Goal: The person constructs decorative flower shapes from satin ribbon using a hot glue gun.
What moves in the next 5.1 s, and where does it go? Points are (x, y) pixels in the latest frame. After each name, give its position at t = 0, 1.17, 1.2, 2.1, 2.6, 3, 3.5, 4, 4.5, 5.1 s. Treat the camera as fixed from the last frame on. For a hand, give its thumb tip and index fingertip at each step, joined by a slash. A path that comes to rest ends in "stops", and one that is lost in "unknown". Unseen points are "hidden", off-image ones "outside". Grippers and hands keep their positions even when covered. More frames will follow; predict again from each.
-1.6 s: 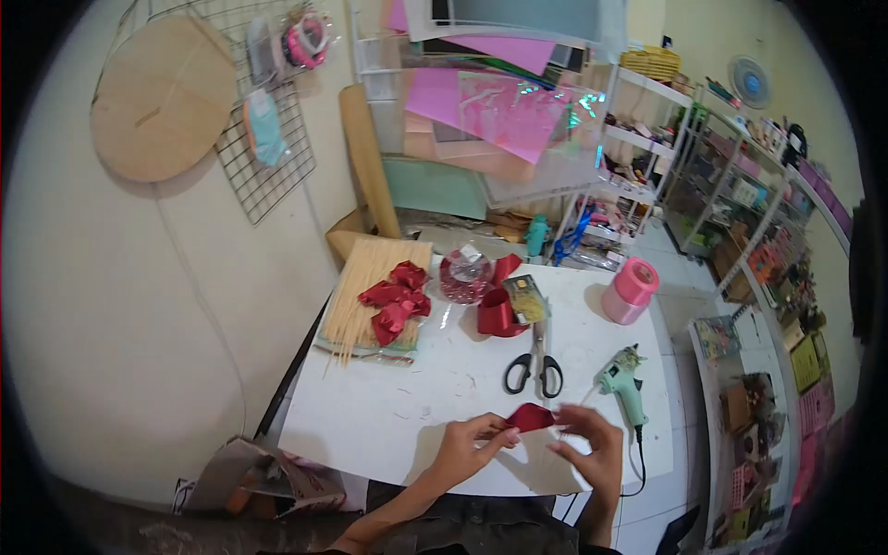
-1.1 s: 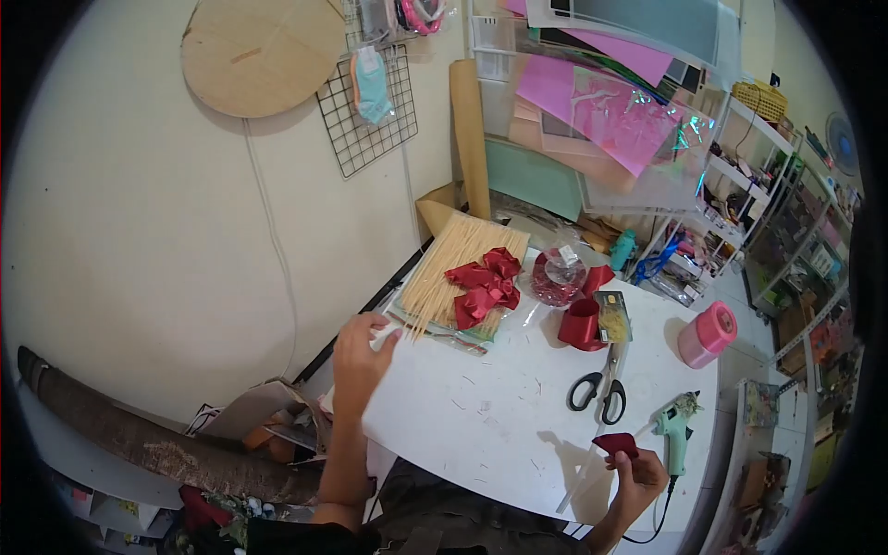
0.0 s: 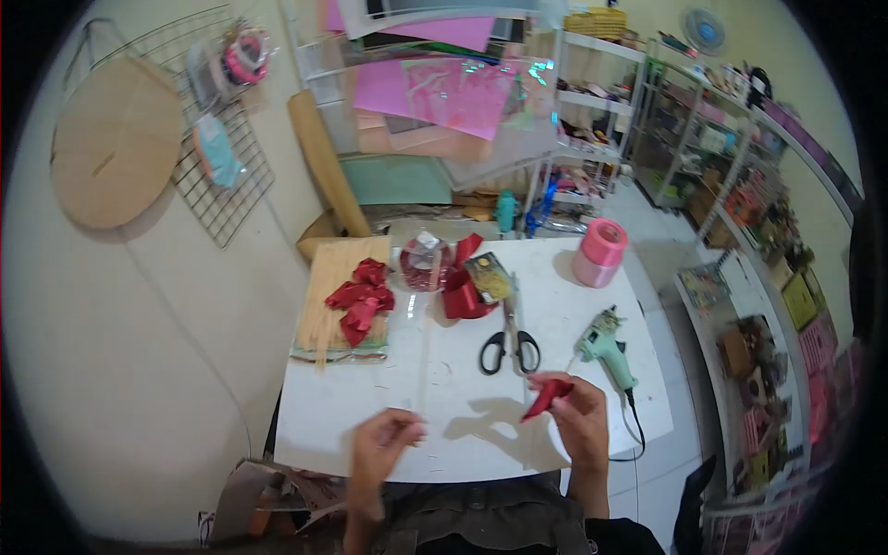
folded red satin petal: (547, 397) (461, 397) (458, 394) (445, 437) (466, 432) (473, 381) (429, 373) (462, 373) (468, 374) (485, 373)
wooden skewer: (422, 372) (504, 390) (505, 390) (506, 400) (519, 409) (533, 370) (481, 384) (468, 370) stops
mint green hot glue gun: (606, 348) (606, 348) (606, 348) (606, 348) (606, 348) (606, 348) (606, 348) (604, 341) (619, 332) (547, 437)
left hand: (418, 427)/(417, 421) (460, 412)/(454, 397) (455, 409)/(449, 394) (439, 419)/(457, 426) (458, 439)/(487, 425) (458, 397)/(442, 376) (417, 390)/(413, 389) (449, 397)/(443, 374) (452, 395)/(453, 363) (479, 407)/(491, 372)
right hand: (550, 402)/(555, 401) (498, 415)/(497, 401) (500, 413)/(498, 399) (505, 409)/(488, 405) (492, 420)/(508, 407) (506, 384)/(512, 381) (493, 403)/(490, 388) (615, 383)/(630, 346) (626, 358)/(632, 332) (521, 467)/(531, 434)

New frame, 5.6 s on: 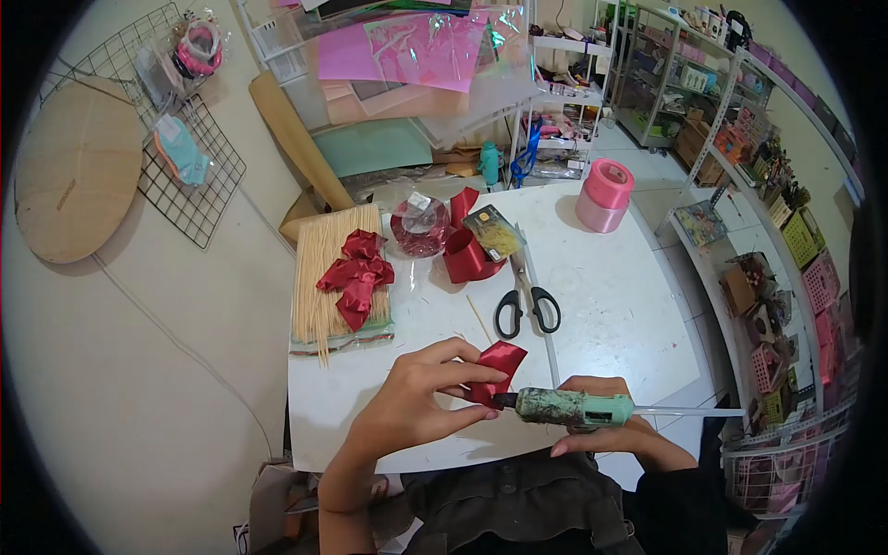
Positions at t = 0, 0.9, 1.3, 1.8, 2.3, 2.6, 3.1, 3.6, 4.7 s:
mint green hot glue gun: (569, 408) (553, 409) (553, 409) (554, 410) (560, 411) (564, 411) (570, 411) (576, 406) (593, 388)
left hand: (488, 415)/(503, 374) (485, 420)/(501, 382) (487, 422)/(499, 383) (486, 422)/(501, 382) (481, 419)/(496, 378) (477, 417)/(492, 376) (470, 410)/(492, 377) (473, 414)/(494, 379) (475, 418)/(494, 386)
right hand: (548, 450)/(553, 411) (535, 442)/(545, 415) (534, 442)/(548, 415) (536, 444)/(549, 414) (540, 445)/(555, 416) (544, 445)/(561, 419) (544, 443)/(562, 418) (547, 438)/(563, 413) (554, 425)/(573, 396)

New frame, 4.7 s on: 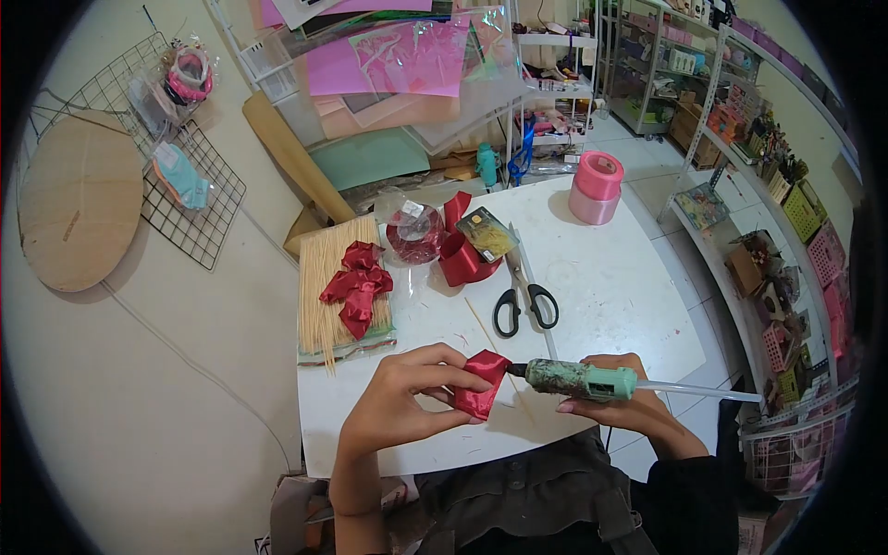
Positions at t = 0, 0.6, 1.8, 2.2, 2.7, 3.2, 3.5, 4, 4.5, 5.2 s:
folded red satin petal: (480, 383) (485, 381) (405, 295) (397, 294) (394, 299) (400, 304) (412, 319) (428, 338) stops
wooden skewer: (499, 361) (499, 361) (500, 361) (499, 361) (514, 346) (564, 215) (517, 341) (479, 363) (479, 359) (489, 356)
mint green hot glue gun: (576, 380) (615, 317) (613, 286) stops
long red satin ribbon strip: (462, 261) (462, 261) (462, 261) (462, 261) (476, 276) (460, 273) stops
left hand: (471, 415)/(487, 384) (474, 414)/(490, 382) (397, 309)/(399, 287) (387, 305)/(386, 281) (381, 305)/(364, 272) (386, 305)/(367, 269) (396, 320)/(371, 276) (413, 342)/(388, 288) stops
right hand: (553, 419)/(572, 389) (596, 343)/(615, 326) (507, 383)/(520, 364) (519, 369)/(522, 360) (540, 350)/(533, 345) (603, 213)/(590, 207) (592, 310)/(599, 312) (568, 340)/(564, 333) (567, 340)/(556, 335) (572, 338)/(551, 332)

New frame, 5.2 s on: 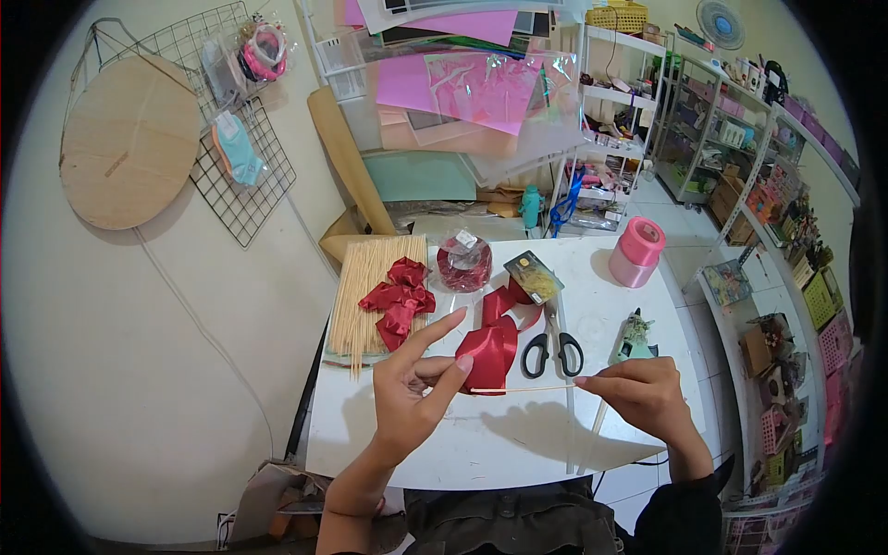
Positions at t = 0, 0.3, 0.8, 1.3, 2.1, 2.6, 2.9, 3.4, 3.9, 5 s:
folded red satin petal: (483, 362) (483, 359) (487, 361) (510, 372) (511, 370) (511, 368) (508, 369) (513, 368) (510, 368) (522, 359)
wooden skewer: (566, 386) (566, 385) (570, 385) (591, 395) (589, 400) (589, 396) (589, 395) (590, 396) (589, 394) (614, 363)
left hand: (466, 363)/(453, 313) (464, 361)/(451, 311) (477, 366)/(471, 313) (516, 413)/(502, 322) unknown
right hand: (599, 386)/(585, 378) (602, 389)/(583, 379) (607, 387)/(586, 377) (623, 396)/(608, 388) (636, 398)/(607, 391) (630, 395)/(609, 390) (630, 395)/(608, 390) (629, 395)/(607, 391) (628, 393)/(608, 389) (599, 392)/(617, 327)

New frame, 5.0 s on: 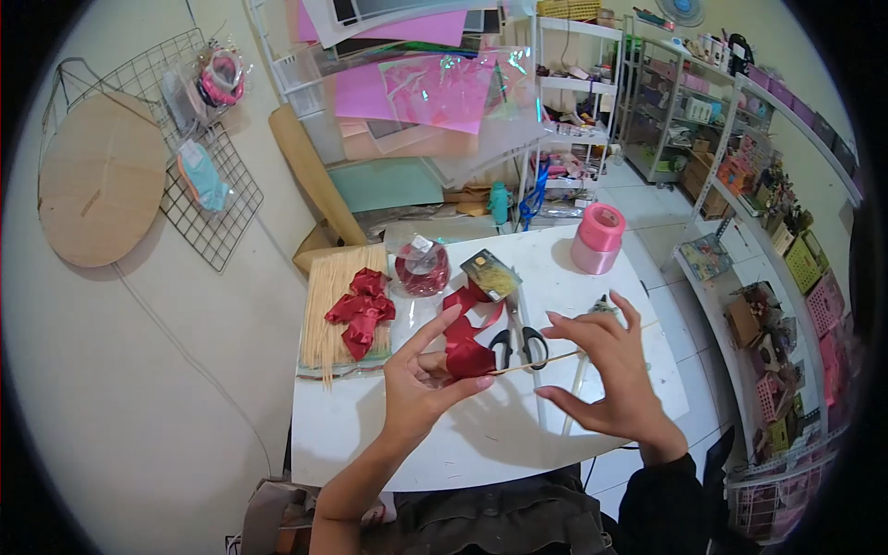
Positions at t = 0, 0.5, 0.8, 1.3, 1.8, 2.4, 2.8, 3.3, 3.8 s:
folded red satin petal: (469, 359) (577, 276) (557, 257) (544, 254) (544, 253) (546, 253) (551, 248) (552, 242) (527, 234)
wooden skewer: (562, 357) (701, 258) (682, 238) (672, 252) (661, 250) (659, 251) (659, 259) (656, 263) (646, 260)
left hand: (491, 384)/(457, 309) (610, 306)/(540, 196) (583, 283)/(513, 184) (568, 284)/(489, 183) (560, 280)/(491, 185) (560, 281)/(491, 184) (557, 283)/(503, 189) (565, 277)/(503, 187) (551, 276)/(484, 179)
right hand: (550, 386)/(558, 320) (640, 321)/(683, 205) (612, 293)/(638, 159) (595, 283)/(648, 151) (580, 282)/(630, 152) (589, 280)/(627, 152) (594, 278)/(627, 155) (587, 281)/(633, 152) (615, 267)/(622, 268)

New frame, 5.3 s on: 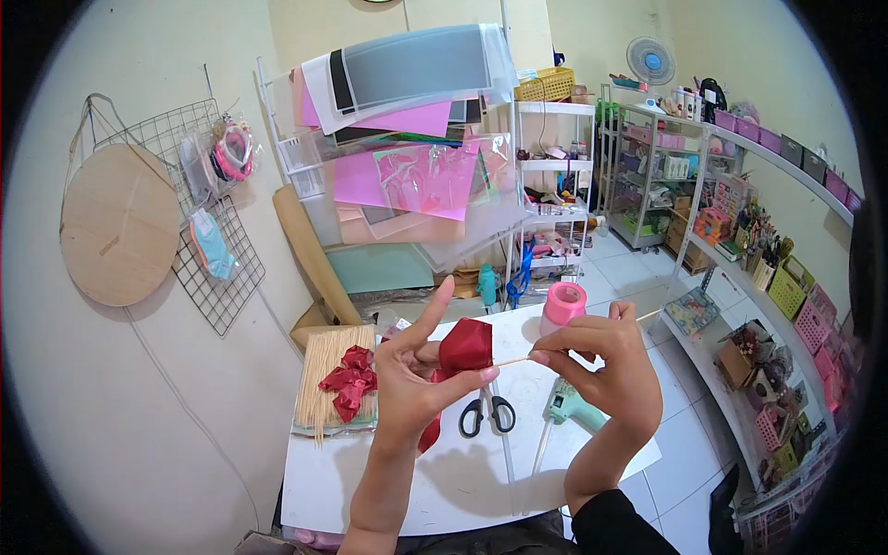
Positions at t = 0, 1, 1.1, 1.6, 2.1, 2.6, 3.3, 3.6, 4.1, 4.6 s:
folded red satin petal: (466, 345) (467, 338) (471, 332) (468, 333) (468, 330) (463, 322) (465, 330) (467, 327) (473, 327) (470, 319)
wooden skewer: (562, 348) (565, 344) (567, 341) (567, 338) (566, 339) (561, 316) stops
left hand: (489, 373)/(444, 281) (482, 368)/(459, 298) (480, 364)/(462, 300) (475, 363)/(459, 298) (488, 360)/(449, 286) (481, 349)/(437, 281) (472, 349)/(468, 327) (476, 347)/(468, 327) (475, 351)/(472, 329) (477, 344)/(470, 326)
right hand: (537, 361)/(542, 353) (540, 353)/(543, 348) (543, 349)/(547, 344) (542, 346)/(545, 342) (543, 344)/(545, 345) (503, 347)/(504, 331) stops

